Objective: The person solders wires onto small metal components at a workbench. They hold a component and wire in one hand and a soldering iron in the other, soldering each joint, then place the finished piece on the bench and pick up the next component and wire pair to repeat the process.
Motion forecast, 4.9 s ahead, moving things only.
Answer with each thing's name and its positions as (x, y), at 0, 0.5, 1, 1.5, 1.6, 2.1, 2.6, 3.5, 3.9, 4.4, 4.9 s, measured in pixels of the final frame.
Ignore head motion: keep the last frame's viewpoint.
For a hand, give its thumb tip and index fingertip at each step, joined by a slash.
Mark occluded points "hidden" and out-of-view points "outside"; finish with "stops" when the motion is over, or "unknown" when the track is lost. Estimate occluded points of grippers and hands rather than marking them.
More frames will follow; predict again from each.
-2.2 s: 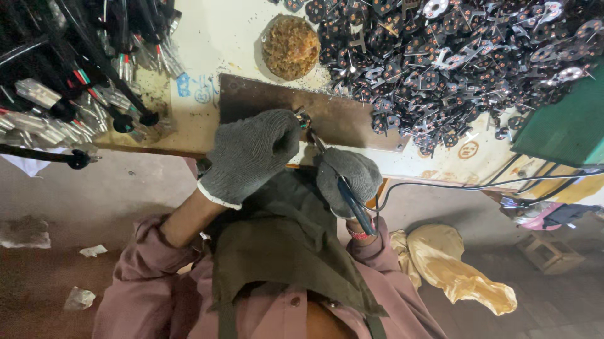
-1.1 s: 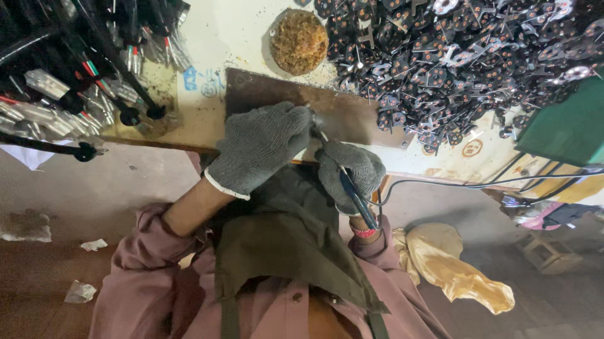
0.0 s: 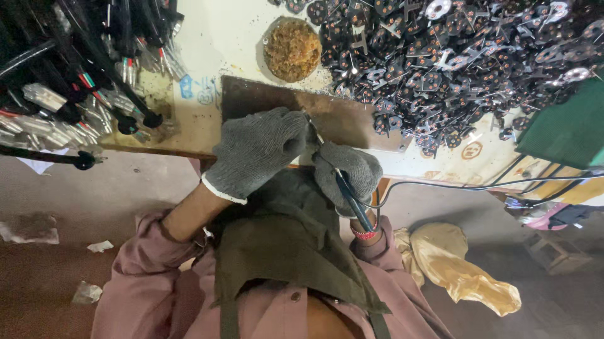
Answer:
soldering iron with blue handle: (344, 187) (345, 189) (367, 183) (362, 185) (360, 181) (360, 177) (360, 178) (348, 175) (357, 173) (342, 176) (348, 181)
black cable with red and green wires: (262, 146) (260, 148) (261, 153) (261, 156) (262, 156) (263, 158) (265, 160) (266, 166) (264, 161) (263, 163) (265, 166)
small black disc component with metal tab: (308, 118) (307, 120) (315, 127) (316, 138) (316, 138) (312, 135) (317, 127) (310, 133) (292, 111) (307, 130) (298, 116)
left hand: (300, 132)/(299, 128) (299, 136)/(298, 129) (306, 137)/(303, 132) (309, 151)/(303, 146) (311, 153)/(305, 145) (307, 145)/(301, 132) (292, 157)/(280, 125) (285, 165)/(302, 128) (291, 151)/(297, 127) (288, 158)/(296, 111) (301, 159)/(303, 149)
right hand: (321, 166)/(330, 156) (326, 167)/(336, 153) (363, 176)/(370, 166) (342, 167)/(352, 160) (331, 153)/(346, 147) (336, 147)/(354, 143) (319, 155)/(348, 140) (346, 176)/(355, 141) (321, 156)/(351, 140) (326, 162)/(326, 149) (322, 162)/(344, 145)

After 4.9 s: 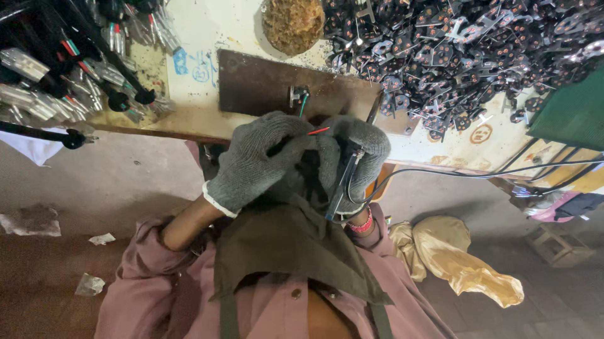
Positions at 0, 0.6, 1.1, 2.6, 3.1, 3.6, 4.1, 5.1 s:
soldering iron with blue handle: (351, 167) (374, 158) (370, 156) (366, 154) (343, 157) (340, 154) (342, 154) (346, 176)
black cable with red and green wires: (264, 149) (261, 139) (266, 140) (231, 128) (256, 130) (258, 127) (250, 129) (255, 130)
small black disc component with metal tab: (299, 96) (302, 94) (305, 97) (268, 64) (311, 108) stops
left hand: (302, 141)/(305, 130) (296, 131)/(293, 123) (302, 139)/(302, 130) (274, 117)/(270, 111) (293, 124)/(295, 107) (298, 132)/(302, 120) (300, 115)/(293, 110) (303, 115)/(296, 110)
right hand: (325, 147)/(347, 129) (332, 139)/(362, 121) (382, 128)/(369, 116) (336, 119)/(348, 112) (316, 120)/(327, 113) (309, 129)/(322, 105) (305, 125)/(321, 102) (326, 158)/(331, 147)

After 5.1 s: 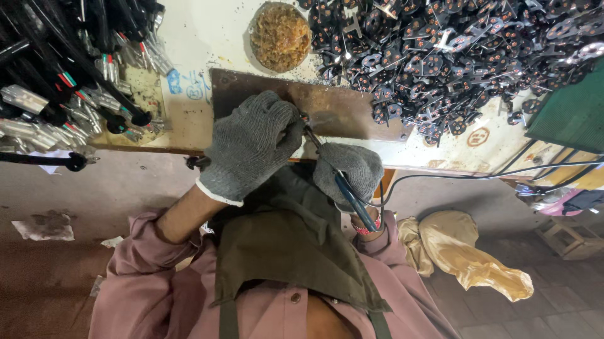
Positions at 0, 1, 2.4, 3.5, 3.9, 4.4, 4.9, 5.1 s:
soldering iron with blue handle: (343, 184) (344, 181) (342, 186) (359, 169) (352, 167) (344, 167) (377, 198) (360, 177)
black cable with red and green wires: (251, 142) (249, 143) (251, 143) (224, 138) (225, 137) (224, 136) (253, 145) (253, 144)
small black disc component with metal tab: (304, 118) (303, 117) (304, 121) (280, 111) (281, 110) (280, 110) (311, 124) (310, 124)
left hand: (298, 126)/(290, 121) (296, 131)/(293, 119) (295, 134)/(289, 129) (271, 112)/(261, 118) (275, 112)/(262, 116) (274, 112)/(262, 117) (302, 133)/(296, 125) (302, 133)/(299, 123)
right hand: (324, 165)/(327, 155) (321, 162)/(330, 154) (317, 166)/(328, 153) (345, 123)/(357, 115) (332, 134)/(341, 120) (336, 139)/(333, 126) (347, 170)/(347, 163) (336, 160)/(334, 153)

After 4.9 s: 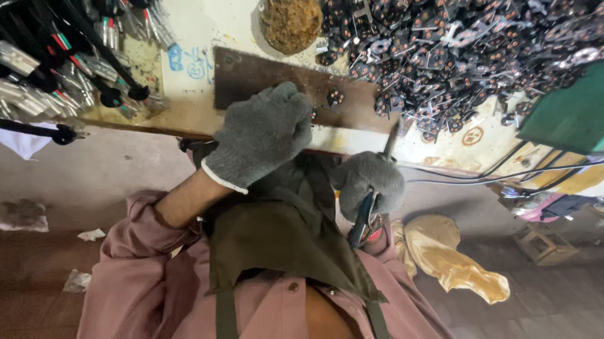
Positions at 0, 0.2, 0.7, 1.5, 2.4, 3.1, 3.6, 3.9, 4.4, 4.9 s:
soldering iron with blue handle: (372, 193) (355, 171) (364, 167) (364, 158) (361, 152) (362, 156) (410, 171) (408, 180) (350, 160) (350, 167)
black cable with red and green wires: (252, 132) (251, 130) (236, 146) hidden hidden hidden hidden hidden hidden hidden
small black disc component with metal tab: (311, 114) (310, 113) (305, 159) hidden hidden hidden hidden hidden hidden hidden
black cable with red and green wires: hidden hidden hidden hidden hidden (68, 137) (301, 161) (251, 151) (265, 149) (252, 153)
left hand: (302, 122)/(297, 114) (302, 122)/(300, 112) (265, 139)/(272, 110) (365, 162)/(366, 121) outside outside (284, 178)/(297, 154) (278, 143)/(275, 136) (290, 151)/(290, 137) (283, 150)/(284, 142)
right hand: (343, 164)/(344, 157) (332, 154)/(331, 147) (343, 145)/(348, 136) (354, 124)/(349, 119) (351, 120)/(355, 111) (357, 132)/(364, 118) (378, 129)/(364, 122) (361, 141)/(367, 128) (311, 150)/(342, 128) (326, 171)/(339, 137)

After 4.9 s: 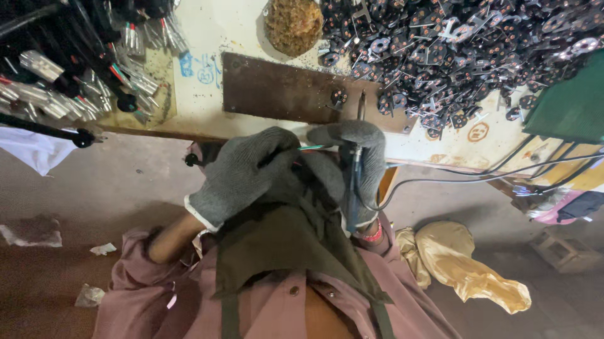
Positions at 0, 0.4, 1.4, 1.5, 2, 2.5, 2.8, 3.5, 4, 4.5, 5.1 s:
soldering iron with blue handle: (356, 165) (363, 161) (358, 146) (360, 154) (347, 152) (351, 174) (350, 171) (347, 174) (349, 174) (350, 171) (349, 169)
black cable with red and green wires: (260, 154) (263, 155) (232, 86) (228, 104) (244, 129) (250, 133) stops
small black disc component with metal tab: (339, 97) (339, 97) (332, 104) (331, 107) (304, 105) (306, 105) (306, 105) (308, 102) (307, 104) stops
left hand: (289, 152)/(291, 144) (297, 153)/(295, 146) (280, 52)/(269, 51) (274, 70)/(264, 66) (290, 114)/(282, 107) (300, 114)/(289, 114) (299, 114)/(288, 117) (302, 125)/(299, 118) (300, 127)/(296, 122) stops
right hand: (332, 169)/(344, 136) (322, 155)/(351, 129) (323, 123)/(354, 115) (328, 122)/(357, 116) (310, 137)/(336, 117) (329, 160)/(335, 147) (323, 161)/(332, 146) (322, 161)/(333, 144) (324, 162)/(332, 147) (325, 159)/(330, 145) (331, 158)/(334, 144)

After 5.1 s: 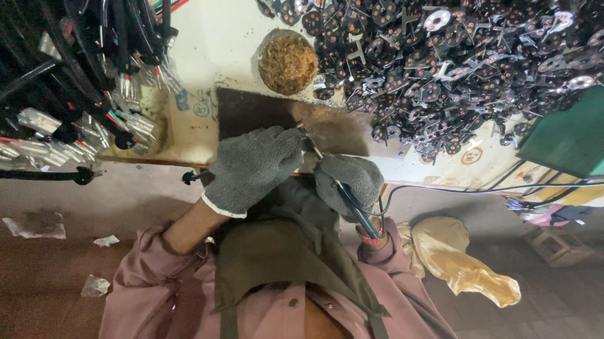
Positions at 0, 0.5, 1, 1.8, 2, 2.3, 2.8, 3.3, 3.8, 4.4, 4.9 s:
soldering iron with blue handle: (343, 191) (398, 239) (360, 191) (338, 183) (346, 183) (348, 202) (360, 179) (358, 177) (361, 174) (354, 184) (374, 190)
black cable with red and green wires: (247, 160) (242, 162) (249, 162) (252, 173) (265, 174) (255, 175) (265, 173) (258, 166) (264, 167) (261, 171) (258, 175)
small black disc component with metal tab: (301, 131) (298, 137) (308, 139) (292, 142) (303, 130) (292, 139) (295, 133) (290, 118) (293, 124) (292, 126) (288, 132)
left hand: (295, 153)/(292, 146) (291, 151)/(291, 145) (301, 152)/(297, 150) (285, 151)/(283, 146) (294, 162)/(286, 140) (289, 169)/(292, 159) (297, 171)/(300, 165) (293, 156)/(291, 149) (300, 158)/(299, 154) (297, 167)/(294, 159) (297, 172)/(292, 165)
right hand: (326, 180)/(329, 166) (382, 215)/(380, 194) (345, 189)/(353, 182) (350, 171)/(334, 154) (317, 173)/(334, 157) (318, 178)/(329, 171) (319, 168)/(355, 146) (323, 157)/(347, 145) (324, 155)/(349, 142) (332, 162)/(345, 155) (337, 164)/(369, 154)

